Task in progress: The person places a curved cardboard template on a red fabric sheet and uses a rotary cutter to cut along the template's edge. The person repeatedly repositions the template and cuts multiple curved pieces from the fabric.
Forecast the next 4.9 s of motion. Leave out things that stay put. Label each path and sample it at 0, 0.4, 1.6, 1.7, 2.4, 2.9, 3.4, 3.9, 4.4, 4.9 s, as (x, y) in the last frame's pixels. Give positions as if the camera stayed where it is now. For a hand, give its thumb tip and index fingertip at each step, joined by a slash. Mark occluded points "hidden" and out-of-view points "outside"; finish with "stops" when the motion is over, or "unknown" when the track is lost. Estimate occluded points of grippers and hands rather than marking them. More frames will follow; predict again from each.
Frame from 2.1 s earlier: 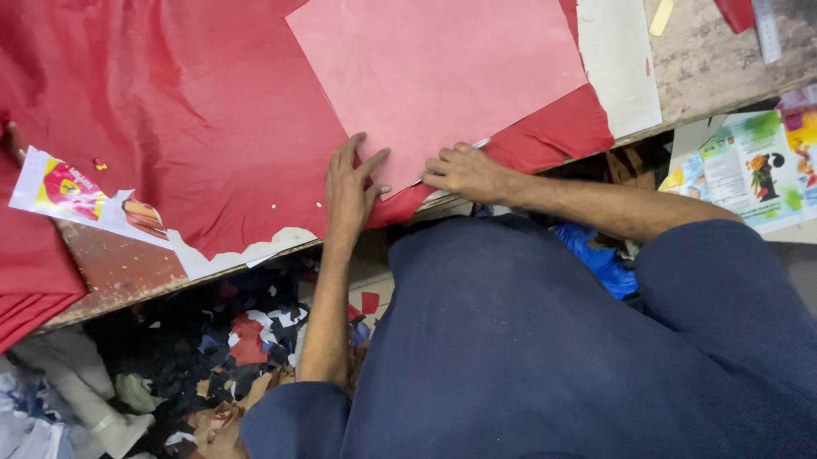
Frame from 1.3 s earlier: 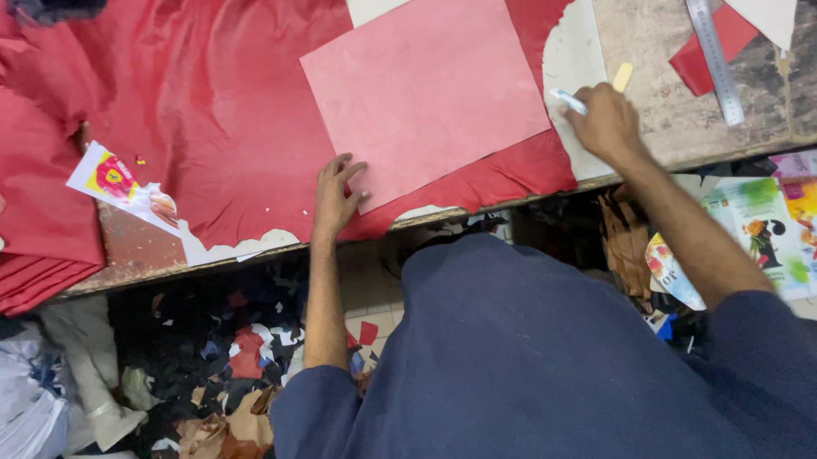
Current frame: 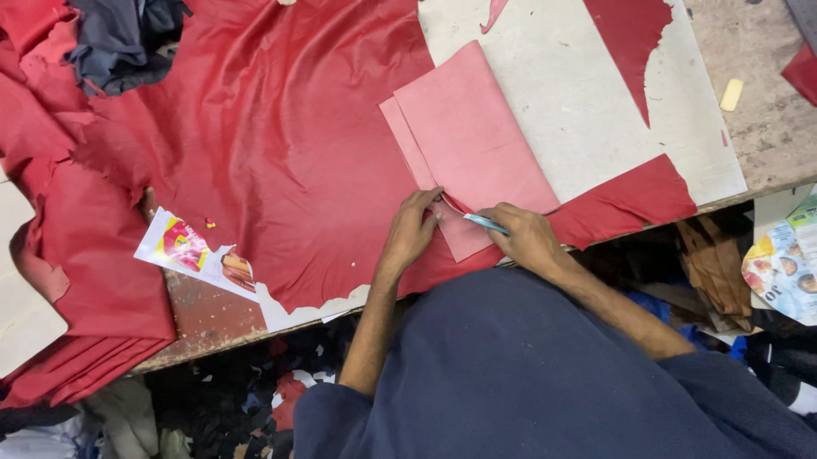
pink rectangular leather piece: (470, 147) (466, 148) outside outside outside hidden hidden hidden hidden hidden
light blue cutter knife: (485, 223) (514, 206) outside outside outside (664, 228) (656, 184) (482, 237) (570, 223) (606, 74)
red leather offcut strip: (628, 204) (628, 204) (628, 204) (628, 204) (628, 204) (628, 204) (628, 204) (628, 204) (610, 198) (591, 138)
left hand: (437, 216)/(439, 188) (436, 213)/(442, 188) (417, 204)/(400, 182) (420, 207)/(402, 187) (426, 212)/(401, 192) (409, 193)/(389, 172) (389, 221)/(378, 214) (396, 239)/(368, 232) (400, 240)/(372, 233) (403, 243)/(371, 245)
right hand: (489, 230)/(479, 214) (503, 211)/(504, 194) outside unknown

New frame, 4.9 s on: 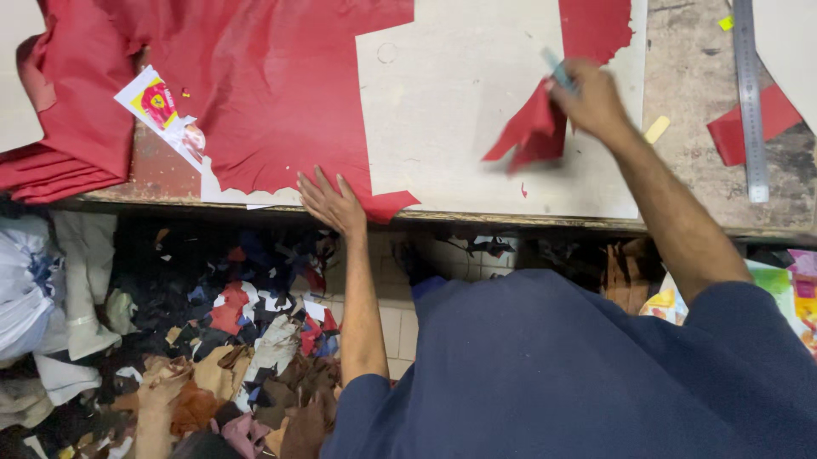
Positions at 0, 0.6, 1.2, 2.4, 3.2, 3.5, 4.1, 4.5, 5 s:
light blue cutter knife: (559, 73) outside outside outside (562, 11) stops
large red leather hide: (274, 83) (212, 52) outside (98, 21) (147, 37) (135, 32) (262, 76) (247, 45) (244, 26)
red leather offcut strip: (530, 130) (553, 47) (541, 9) hidden hidden hidden hidden hidden hidden
triangular red leather offcut: (594, 28) (594, 29) outside hidden hidden hidden hidden hidden hidden
left hand: (337, 166)/(307, 156) (356, 205)/(349, 207) (344, 180)/(343, 188) (304, 207)/(296, 192) (213, 255)/(230, 239) (220, 256)/(229, 246) (182, 295)/(183, 286) (171, 280)/(184, 276) (225, 175)/(226, 189)
right hand: (548, 85)/(556, 87) (586, 1)/(616, 18) outside outside outside outside (608, 133)/(618, 144) (572, 130)/(581, 149) unknown

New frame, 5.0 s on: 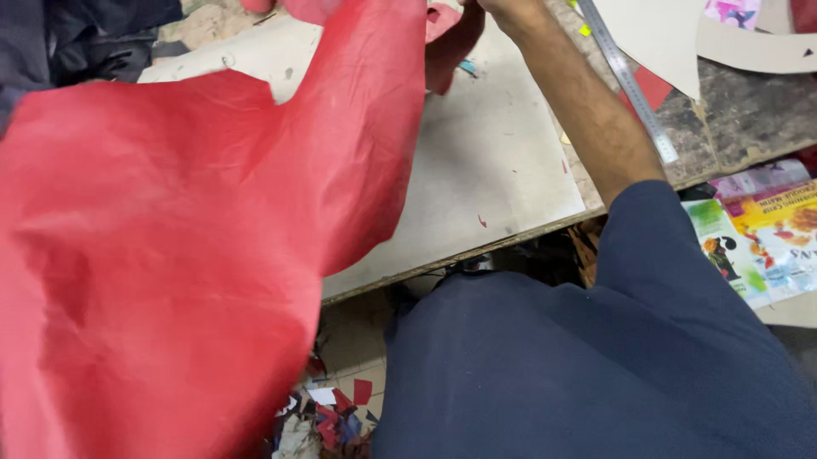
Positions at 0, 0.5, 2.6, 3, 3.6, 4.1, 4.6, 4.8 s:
large red leather hide: (192, 242) (359, 211) hidden (241, 74) (336, 178) (332, 181) (352, 176) (345, 173)
left hand: (194, 328)/(200, 341) (454, 303)/(441, 298) unknown

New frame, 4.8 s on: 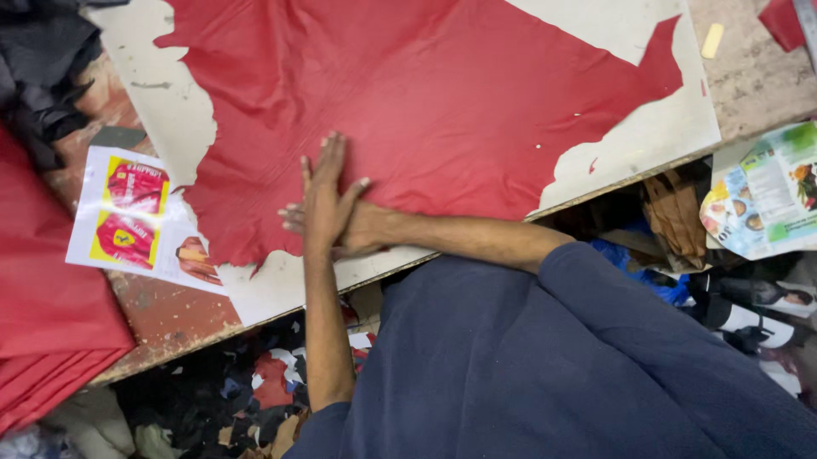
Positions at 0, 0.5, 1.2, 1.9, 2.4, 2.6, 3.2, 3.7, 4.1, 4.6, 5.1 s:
large red leather hide: (396, 102) (377, 104) (365, 67) (376, 100) stops
curved cardboard template: hidden hidden hidden outside outside outside (537, 63) (477, 88) (478, 101) stops
left hand: (359, 178)/(330, 139) (310, 153)/(261, 126) (513, 96)/(494, 52) (718, 164)/(727, 133) (650, 179)/(661, 157) (645, 167)/(647, 146) (421, 166)/(400, 156) (340, 208)/(321, 193) (359, 224)/(343, 210) (351, 227)/(333, 209) (350, 222)/(334, 203)
right hand: (333, 268)/(302, 225) (629, 92)/(662, 53) (689, 46)/(691, 28) outside unknown

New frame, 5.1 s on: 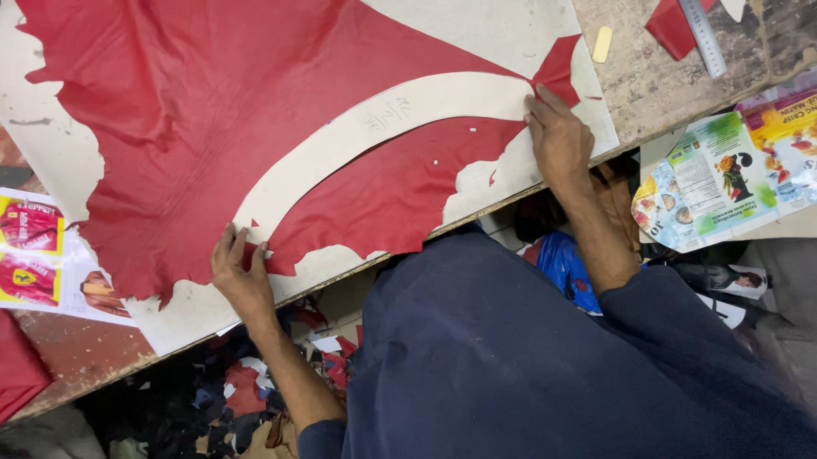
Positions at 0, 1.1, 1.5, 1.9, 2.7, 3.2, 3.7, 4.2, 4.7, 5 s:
large red leather hide: (255, 115) (255, 115) (277, 132) (278, 136) (240, 95) stops
left hand: (263, 248)/(243, 230) (225, 264)/(201, 280) (249, 248)/(240, 260) (242, 253)/(235, 262) (281, 254)/(270, 269) (334, 201)/(301, 186) (501, 113)/(529, 96) (502, 123)/(527, 102) (506, 116)/(523, 99) (508, 117)/(524, 83)
right hand: (527, 118)/(529, 100) (541, 105)/(545, 87) (535, 100)/(528, 63) (537, 94)/(530, 65) (534, 113)/(529, 87) (578, 76)/(597, 65) (545, 79)/(565, 71) (555, 70)/(571, 69) (527, 125)/(532, 100) (526, 123)/(538, 92)

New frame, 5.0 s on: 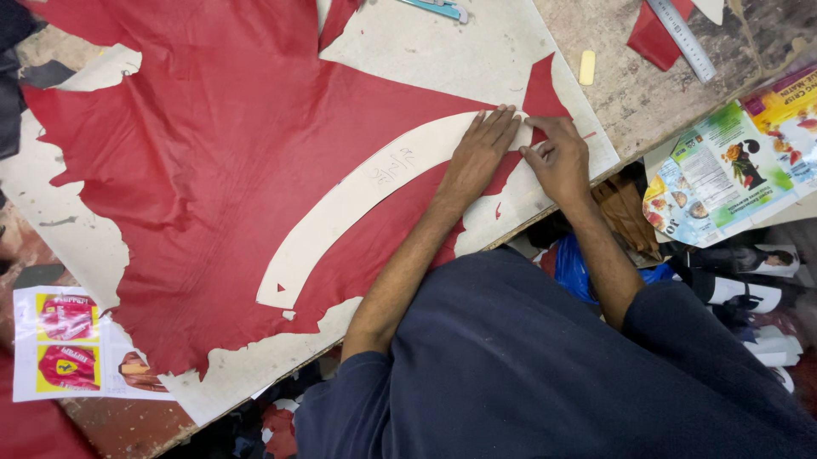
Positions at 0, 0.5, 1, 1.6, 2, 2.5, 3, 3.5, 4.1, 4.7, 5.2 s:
curved cardboard template: (374, 179) (358, 174) (379, 180) (358, 182) (360, 194) (372, 178) (370, 180) (378, 168) stops
left hand: (505, 147)/(516, 114) (432, 143)/(422, 99) (400, 156)/(391, 116) (283, 239)/(279, 237) (261, 300)/(233, 305) (274, 283)/(248, 285) (277, 284)/(252, 288) (269, 272)/(253, 266) (274, 283)/(255, 279) stops
right hand: (523, 151)/(531, 121) (538, 108)/(538, 85) (539, 140)/(509, 82) (500, 123)/(498, 104) (537, 143)/(527, 129) (536, 164)/(519, 142) (538, 156)/(521, 134) (530, 141)/(530, 134) (533, 124)/(537, 115) (538, 126)/(541, 114) (528, 136)/(522, 108)

